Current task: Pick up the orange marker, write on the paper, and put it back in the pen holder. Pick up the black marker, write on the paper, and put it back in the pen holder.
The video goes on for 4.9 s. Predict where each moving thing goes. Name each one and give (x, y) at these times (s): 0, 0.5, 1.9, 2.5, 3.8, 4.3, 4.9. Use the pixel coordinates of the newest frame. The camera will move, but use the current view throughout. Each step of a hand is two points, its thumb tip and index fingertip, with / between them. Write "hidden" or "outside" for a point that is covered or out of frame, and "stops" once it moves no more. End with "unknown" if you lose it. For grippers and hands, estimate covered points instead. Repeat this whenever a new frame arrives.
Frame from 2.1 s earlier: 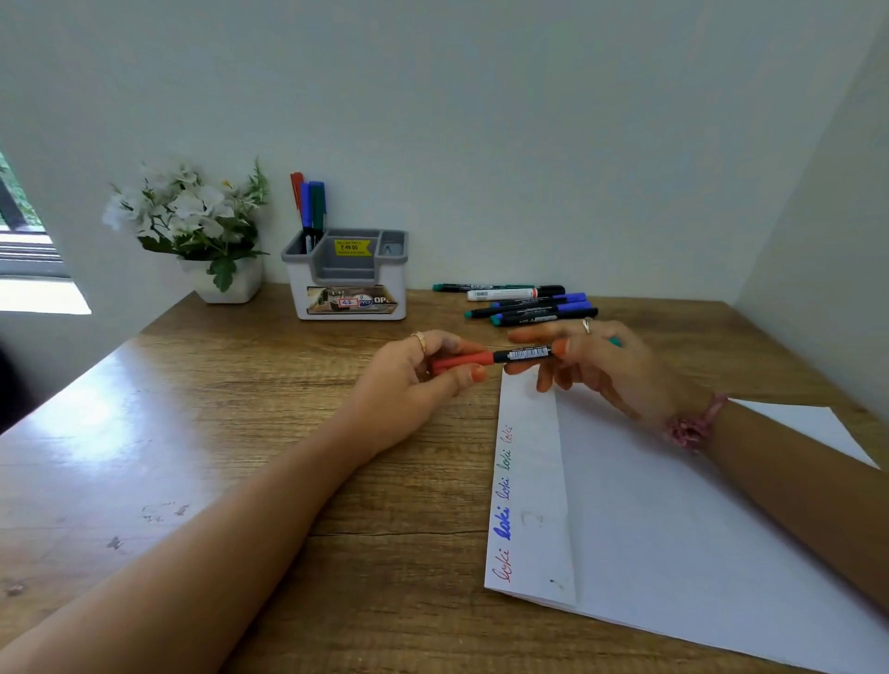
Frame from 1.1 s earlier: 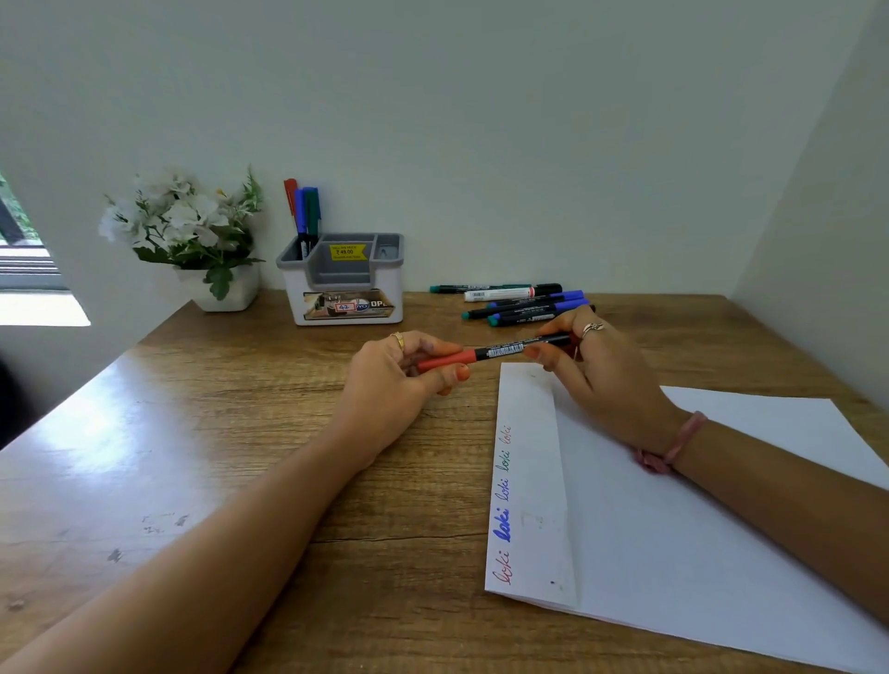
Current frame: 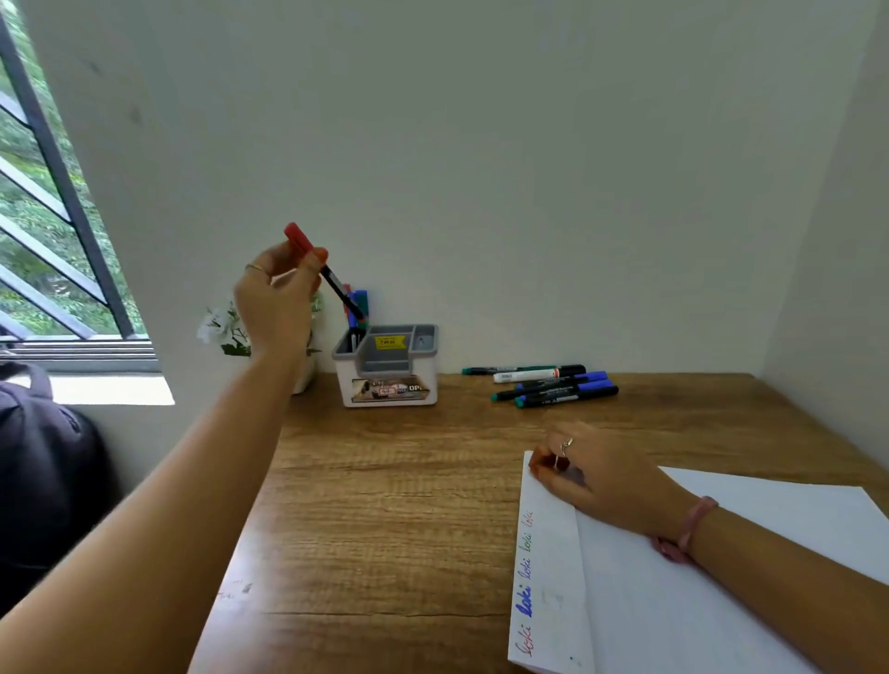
orange-capped marker: (326, 272) (347, 318) (347, 329) stops
black marker with teal end: (568, 397) (568, 397) (573, 399) (540, 397) (583, 414) (570, 429) (603, 423)
left hand: (319, 248)/(303, 240) (352, 300)/(337, 292) (536, 405)/(529, 395) (507, 393)/(512, 385) (540, 444)/(541, 448) (544, 446)/(500, 469) (524, 498)/(514, 444)
right hand: (533, 464)/(539, 466) (532, 465)/(534, 465) (544, 456)/(536, 454) (550, 447)/(550, 439) (543, 416)/(530, 416) (554, 433)/(528, 421) (582, 449)/(561, 433)

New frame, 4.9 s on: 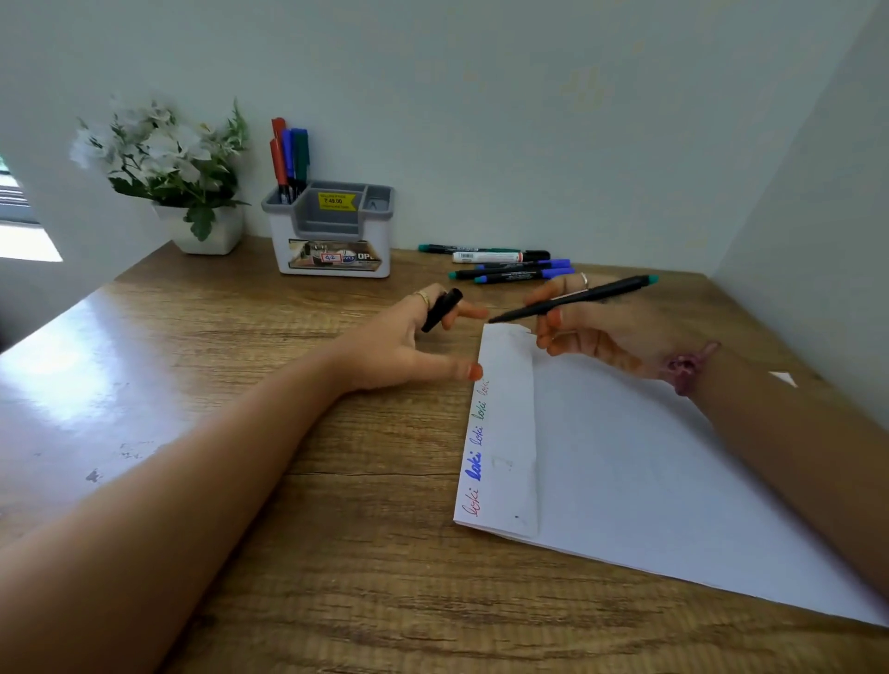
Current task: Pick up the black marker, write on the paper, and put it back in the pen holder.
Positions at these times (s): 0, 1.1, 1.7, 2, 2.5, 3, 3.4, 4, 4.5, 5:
black marker with teal end: (572, 299) (534, 304) (529, 306) (531, 304) (533, 301) (535, 302) (536, 297) (553, 277) (569, 276) (548, 290)
left hand: (482, 368)/(474, 317) (495, 412)/(485, 337) (494, 415)/(469, 350) (495, 414)/(476, 349) (496, 413)/(477, 339) (492, 414)/(475, 351) (495, 414)/(478, 352) (495, 415)/(491, 343) (494, 411)/(493, 330) (494, 411)/(491, 333)
right hand: (548, 322)/(529, 304) (501, 336)/(498, 338) (497, 342)/(492, 338) (497, 339)/(497, 338) (500, 335)/(498, 337) (503, 335)/(501, 337) (504, 330)/(501, 330) (515, 304)/(516, 305) (537, 283)/(533, 277) (534, 294)/(539, 289)

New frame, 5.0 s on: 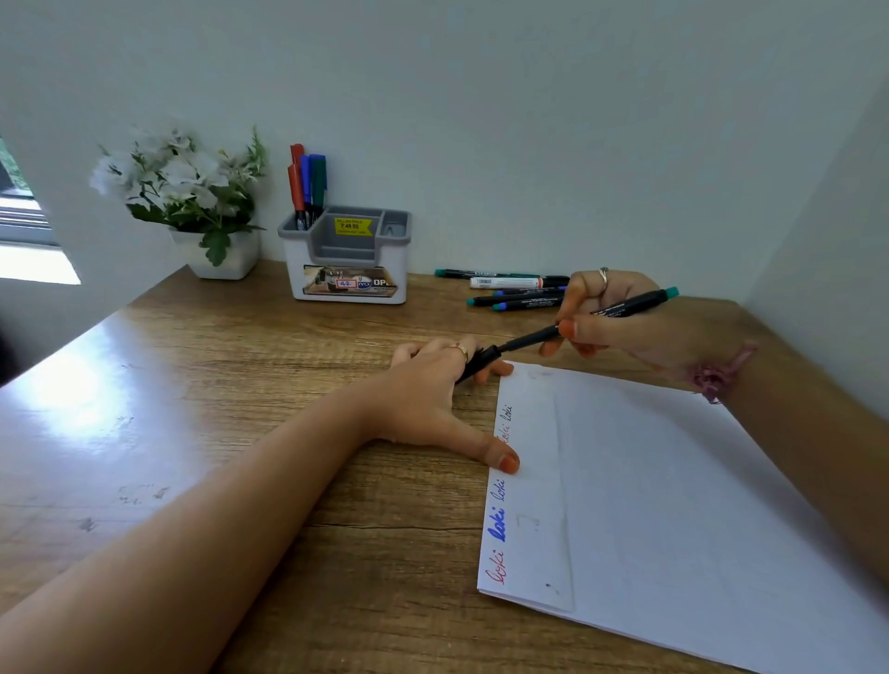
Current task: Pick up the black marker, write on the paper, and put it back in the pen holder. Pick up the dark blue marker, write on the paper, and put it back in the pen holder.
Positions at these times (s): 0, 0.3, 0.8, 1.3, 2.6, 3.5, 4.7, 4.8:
black marker with teal end: (576, 324) (547, 325) (507, 309) (498, 322) (257, 114) hidden (305, 196) (305, 196)
left hand: (519, 456)/(513, 367) (518, 391)/(498, 377) (468, 326)/(465, 295) (465, 327)/(467, 298) (238, 53)/(213, 44) (319, 163)/(304, 156) (519, 307)/(515, 286) (519, 309)/(518, 293)
right hand: (561, 328)/(567, 322) (539, 330)/(531, 321) (540, 312)/(545, 297) (529, 322)/(527, 323) (501, 371)/(490, 370) (502, 371)/(493, 369) (550, 310)/(546, 318) (551, 311)/(548, 316)

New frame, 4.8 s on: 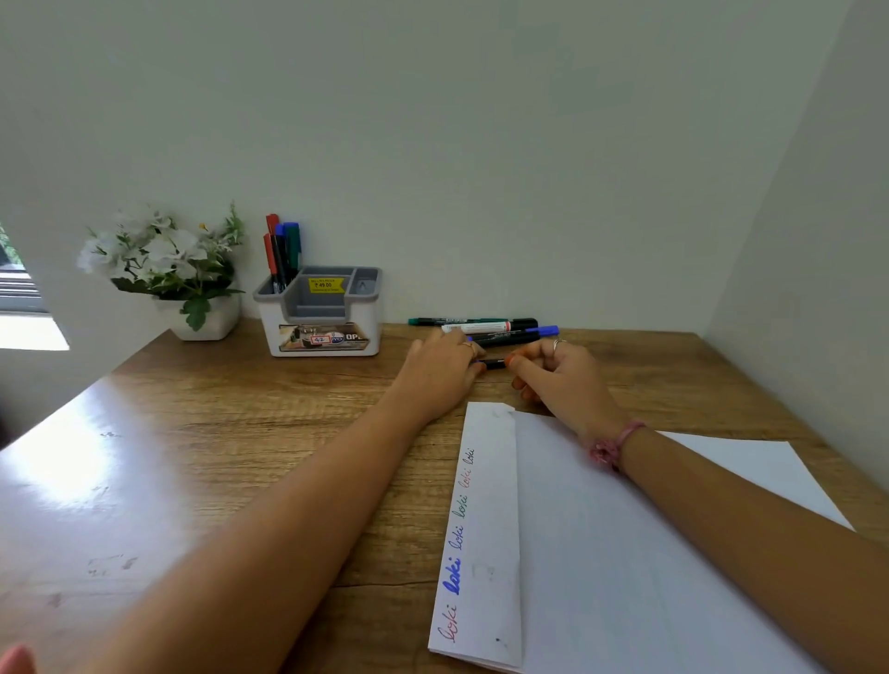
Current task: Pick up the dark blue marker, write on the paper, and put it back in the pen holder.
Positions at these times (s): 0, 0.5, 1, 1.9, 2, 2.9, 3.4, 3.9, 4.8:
dark blue marker with teal end: (500, 363) (504, 353) (543, 370) (514, 366) (517, 369) (521, 368) (495, 371) stops
left hand: (484, 355)/(484, 339) (467, 348)/(469, 336) (420, 387)/(420, 353) (477, 396)/(480, 398) (483, 396)/(489, 403) (475, 503)/(473, 417) (476, 508)/(457, 433) (476, 511)/(462, 431) (477, 508)/(473, 423)
right hand: (512, 357)/(509, 362) (513, 365)/(510, 334) (506, 342)/(499, 371) (461, 357)/(428, 382) (467, 363)/(431, 381) (503, 399)/(492, 395) (471, 408)/(458, 413) (470, 417)/(462, 417) (471, 417)/(464, 419)

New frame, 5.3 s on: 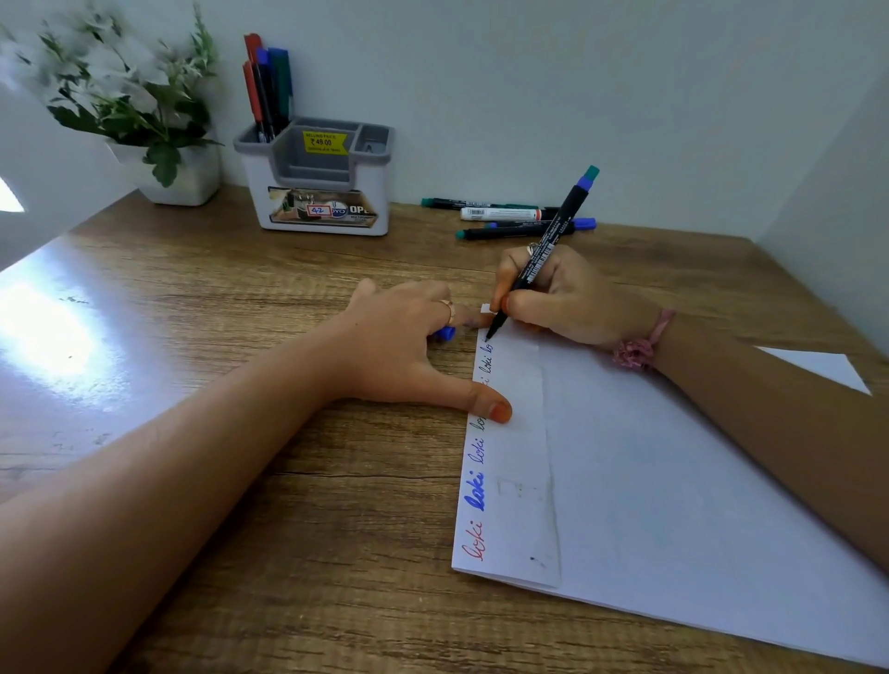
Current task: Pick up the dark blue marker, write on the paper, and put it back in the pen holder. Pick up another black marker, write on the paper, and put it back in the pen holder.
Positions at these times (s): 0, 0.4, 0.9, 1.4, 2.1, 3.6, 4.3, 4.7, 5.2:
dark blue marker with teal end: (542, 253) (545, 251) (543, 249) (580, 206) (560, 230) (480, 249) outside (369, 90) (372, 95)
left hand: (505, 400)/(500, 314) (507, 403)/(499, 312) (507, 399)/(496, 306) (513, 403)/(488, 289) (450, 276)/(458, 279) (438, 264)/(433, 243) outside (379, 55)/(358, 51) (440, 67)/(421, 19)
right hand: (499, 304)/(495, 305) (502, 302)/(498, 305) (501, 296)/(497, 299) (523, 241)/(523, 244) (527, 240)/(539, 231) (506, 247)/(503, 250) (499, 311)/(487, 284) stops

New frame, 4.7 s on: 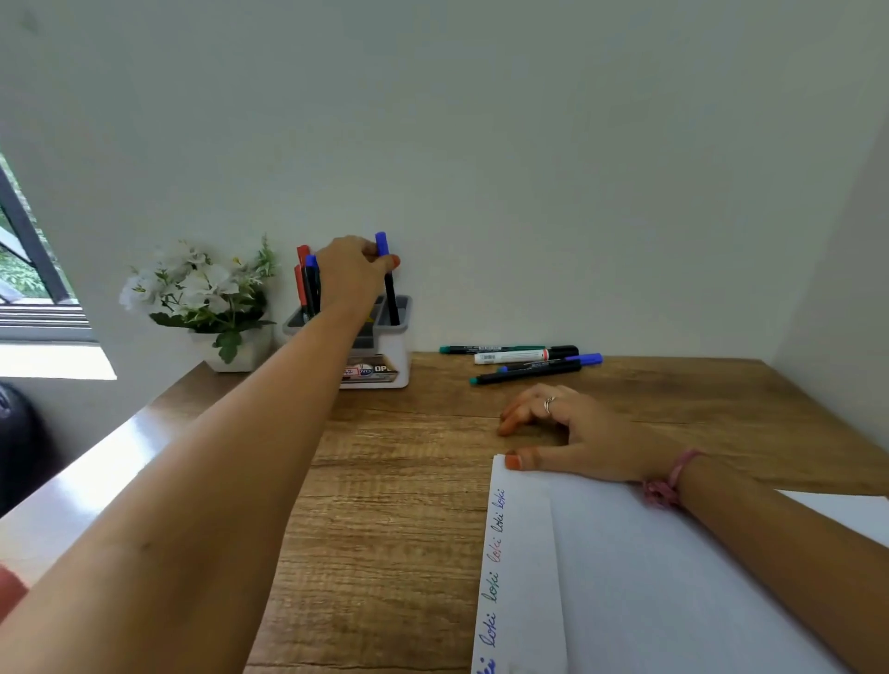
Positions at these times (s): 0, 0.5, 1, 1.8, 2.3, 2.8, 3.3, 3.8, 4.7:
black marker with teal end: (526, 372) (526, 372) (526, 372) (491, 373) (548, 407) (552, 388) (531, 405) (560, 384) (549, 390)
left hand: (396, 251)/(380, 249) (443, 259)/(426, 229) (501, 372)/(488, 360) (449, 405)/(446, 406) (490, 410)/(489, 419) (501, 435)/(495, 441) (498, 428)/(468, 456) (520, 468)/(466, 458) (519, 538)/(499, 452)
right hand: (511, 461)/(496, 433) (508, 459)/(496, 431) (509, 458)/(498, 430) (504, 449)/(520, 404) (536, 402)/(526, 389) (505, 386)/(486, 418) (497, 418)/(472, 418) (535, 372)/(508, 399) (509, 434)/(515, 426)

